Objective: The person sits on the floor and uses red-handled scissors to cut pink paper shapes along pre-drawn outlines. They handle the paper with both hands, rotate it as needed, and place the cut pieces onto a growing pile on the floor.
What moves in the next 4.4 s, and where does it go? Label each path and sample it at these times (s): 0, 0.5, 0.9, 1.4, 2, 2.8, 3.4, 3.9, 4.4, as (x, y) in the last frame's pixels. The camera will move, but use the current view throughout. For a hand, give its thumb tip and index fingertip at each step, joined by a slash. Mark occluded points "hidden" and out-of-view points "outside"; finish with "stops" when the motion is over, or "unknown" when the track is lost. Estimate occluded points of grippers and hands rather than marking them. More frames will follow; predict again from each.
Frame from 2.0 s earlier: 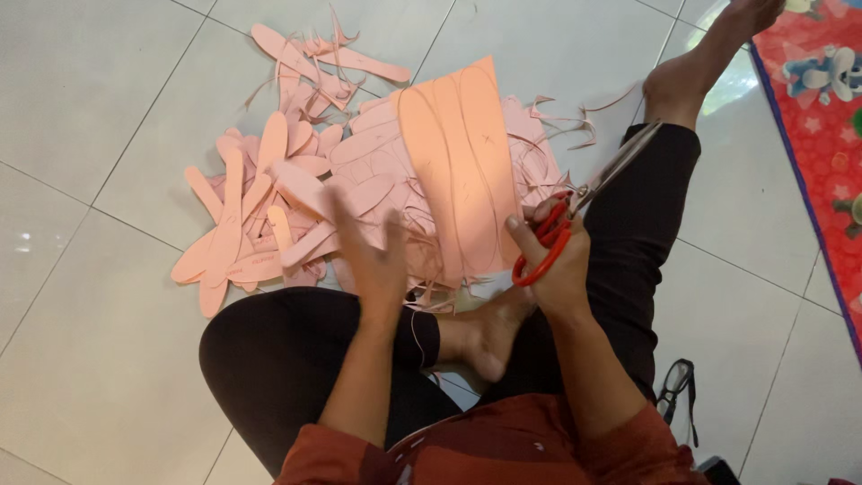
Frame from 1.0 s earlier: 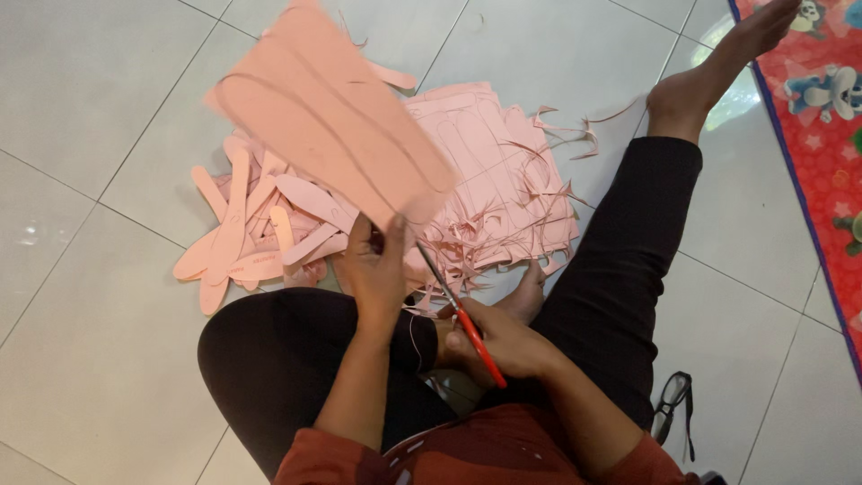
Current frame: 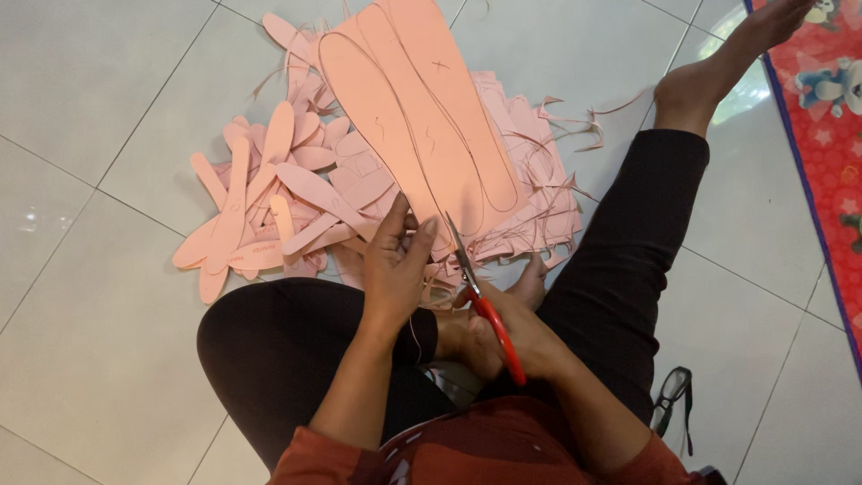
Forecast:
red-handled scissors: (475, 292) (485, 296) (485, 294) (494, 290) (497, 291) (493, 292) (499, 292) stops
pink paper sheet with drawn outlines: (418, 115) (429, 117) (426, 118) (444, 126) (449, 131) (436, 136) (459, 143) (451, 148) (460, 158)
left hand: (434, 224)/(416, 190) (440, 229)/(418, 194) (439, 227)/(424, 194) (458, 237)/(459, 222) (462, 232)/(455, 202) (446, 232)/(444, 213) (461, 236)/(463, 219) (446, 227)/(431, 195) (459, 236)/(452, 201)
right hand: (471, 325)/(459, 299) (479, 312)/(490, 326) (476, 313)/(489, 324) (485, 307)/(489, 307) (487, 301)/(495, 323) (490, 308)/(482, 316) (489, 301)/(490, 319) (485, 306)/(498, 322) (494, 319)/(494, 316)

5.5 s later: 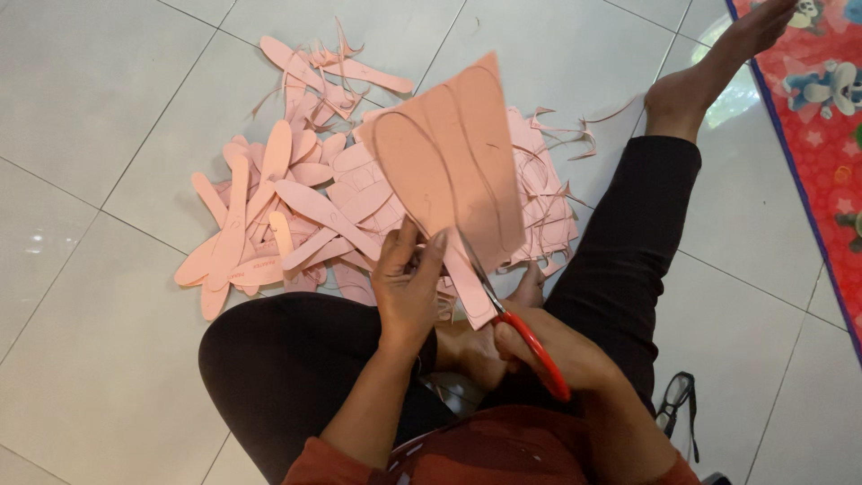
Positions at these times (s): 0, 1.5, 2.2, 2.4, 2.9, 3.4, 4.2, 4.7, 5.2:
red-handled scissors: (498, 310) (502, 300) (509, 299) (512, 301) (510, 300) (511, 295) (515, 294) (517, 295) (511, 290)
pink paper sheet with drawn outlines: (447, 168) (484, 187) (491, 203) (492, 208) (492, 208) (490, 216) (507, 225) (504, 225) (514, 235)
pink spoon-shaped paper cutout: hidden hidden hidden hidden hidden hidden (481, 283) (472, 283) (474, 300)
left hand: (443, 239)/(422, 203) (467, 257)/(461, 225) (476, 248)/(478, 242) (478, 253)/(480, 245) (479, 255)/(479, 238) (475, 258)/(442, 206) (488, 277)/(468, 221) (481, 277)/(463, 219) (475, 268)/(469, 222)
right hand: (500, 326)/(509, 353) (499, 305)/(492, 341) (500, 303)/(503, 330) (505, 308)/(492, 309) (504, 306)/(507, 335) (503, 303)/(504, 334) (511, 297)/(505, 332) (510, 304)/(518, 340) (504, 301)/(494, 319)

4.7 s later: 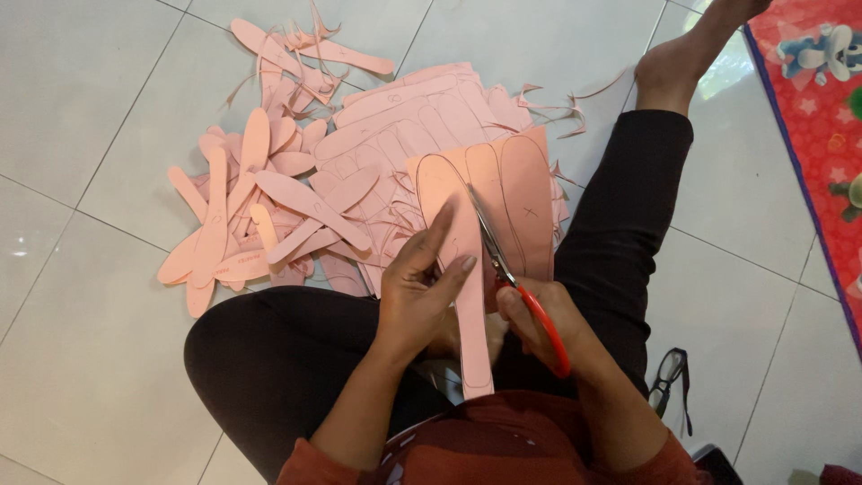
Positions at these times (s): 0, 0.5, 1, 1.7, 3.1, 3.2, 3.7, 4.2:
pink paper sheet with drawn outlines: (493, 209) (503, 219) (507, 224) (505, 229) (525, 246) (529, 249) (529, 262) (528, 269)
pink spoon-shaped paper cutout: (462, 269) (464, 287) (464, 294) (459, 305) (445, 335) (444, 336) (430, 346) (422, 344)
left hand: (471, 263)/(451, 205) (464, 254)/(456, 207) (465, 262)/(458, 212) (461, 254)/(453, 206) (468, 285)/(475, 240) (467, 286)/(473, 240) (456, 300)/(474, 251) (450, 301)/(474, 252)
right hand: (502, 288)/(511, 323) (495, 286)/(487, 304) (499, 283)/(497, 313) (496, 291)/(501, 318) (499, 291)/(476, 279) (504, 295)/(478, 284) (499, 306)/(504, 314) (504, 305)/(503, 309)

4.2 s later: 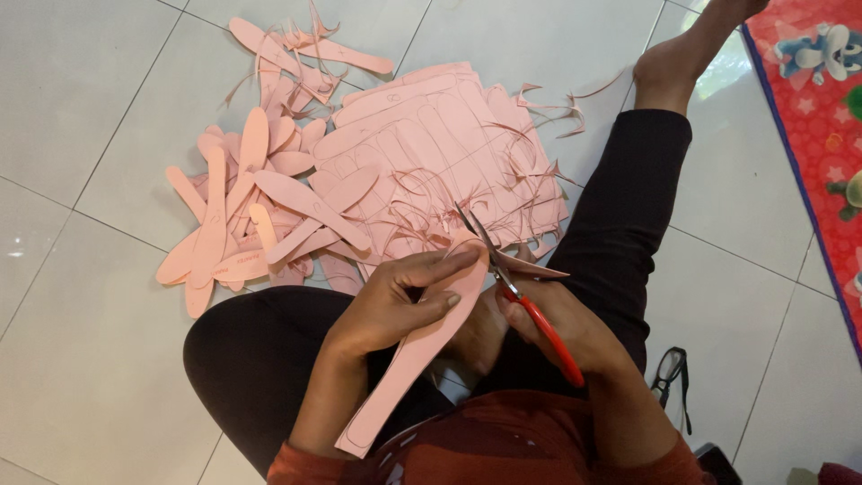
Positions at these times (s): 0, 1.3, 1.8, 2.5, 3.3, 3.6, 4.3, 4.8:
red-handled scissors: (509, 287) (510, 266) (504, 274) (495, 279) (500, 283) stops
pink spoon-shaped paper cutout: (423, 344) (381, 264) (373, 241) (368, 194) (367, 179) (366, 169) (363, 161) (406, 163)
left hand: (451, 301)/(475, 252) (470, 245)/(481, 240) (454, 240)/(450, 208) (466, 242)/(442, 224) (464, 242)/(438, 221) (458, 244)/(435, 223) (429, 223)/(417, 205) (460, 246)/(450, 220)
right hand: (505, 305)/(503, 308) (504, 283)/(475, 274) (502, 289)/(494, 309) (492, 303)/(464, 278) (495, 299)/(493, 311) (493, 300)/(496, 312) (485, 298)/(499, 322) (486, 303)/(483, 300)

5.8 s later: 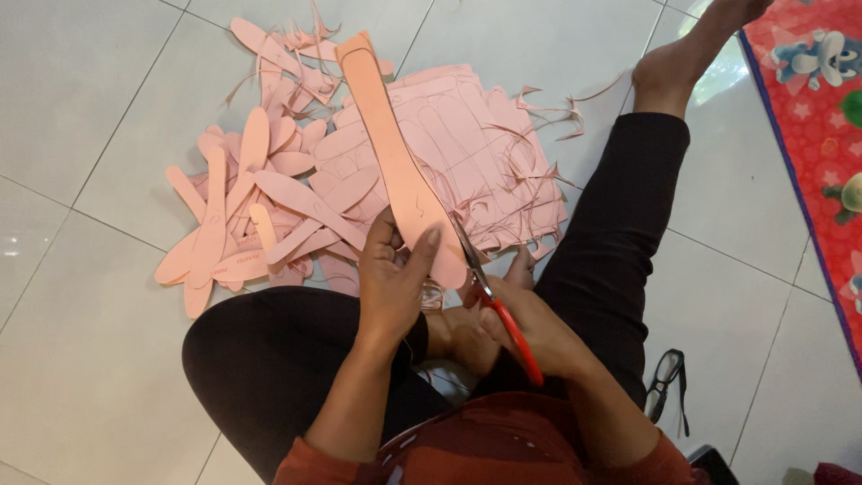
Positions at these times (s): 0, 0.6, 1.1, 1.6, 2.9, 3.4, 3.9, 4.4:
red-handled scissors: (486, 292) (495, 289) (489, 287) (502, 290) (505, 293) (509, 300) (503, 281) (484, 281)
pink paper sheet with drawn outlines: hidden hidden hidden (405, 210) (408, 202) (419, 197) (442, 210) (467, 225)
pink spoon-shaped paper cutout: (400, 167) (428, 181) (415, 189) (459, 223) (471, 259) (473, 259) (458, 256) (458, 300)
left hand: (434, 231)/(427, 211) (454, 248)/(443, 214) (428, 228)/(417, 201) (467, 255)/(458, 225) (466, 256)/(448, 218) (470, 251)/(457, 217) (454, 242)/(446, 226) (423, 233)/(422, 204)
right hand: (479, 314)/(472, 303) (485, 303)/(491, 307) (481, 307)/(491, 318) (486, 303)/(473, 262) (480, 310)/(471, 275) (483, 305)/(478, 289) (488, 306)/(482, 317) (483, 296)/(476, 314)

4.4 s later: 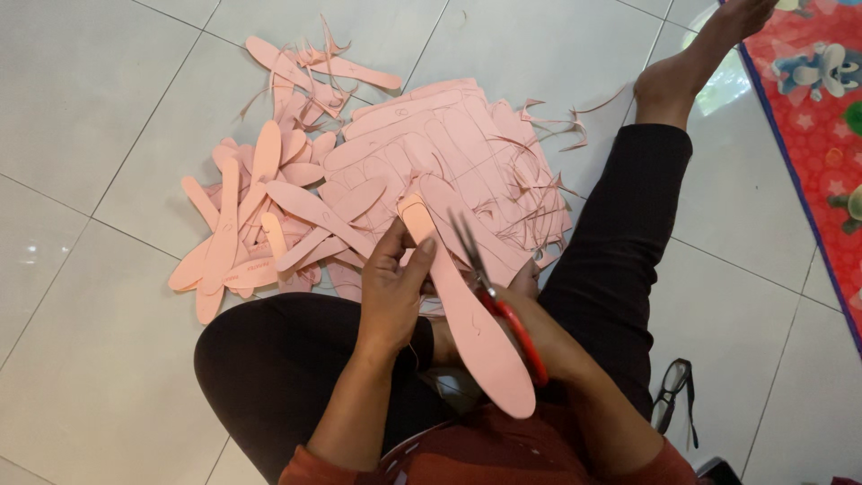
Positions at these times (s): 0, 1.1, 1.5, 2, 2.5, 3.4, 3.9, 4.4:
pink spoon-shaped paper cutout: (463, 307) (465, 301) (470, 305) (491, 325) (489, 321) (505, 357) (473, 351) (476, 365)
left hand: (429, 241)/(428, 214) (431, 234)/(421, 219) (437, 240)/(428, 219) (464, 255)/(456, 235) (463, 252)/(455, 232) (479, 265)/(476, 262) (464, 261)/(463, 255) (475, 274)/(476, 269)
right hand: (488, 304)/(481, 322) (478, 336)/(473, 324) (477, 331)/(468, 310) (478, 328)/(475, 303) (481, 324)/(475, 305) (483, 323)/(478, 290) (490, 306)/(491, 329) (488, 311)/(477, 291)

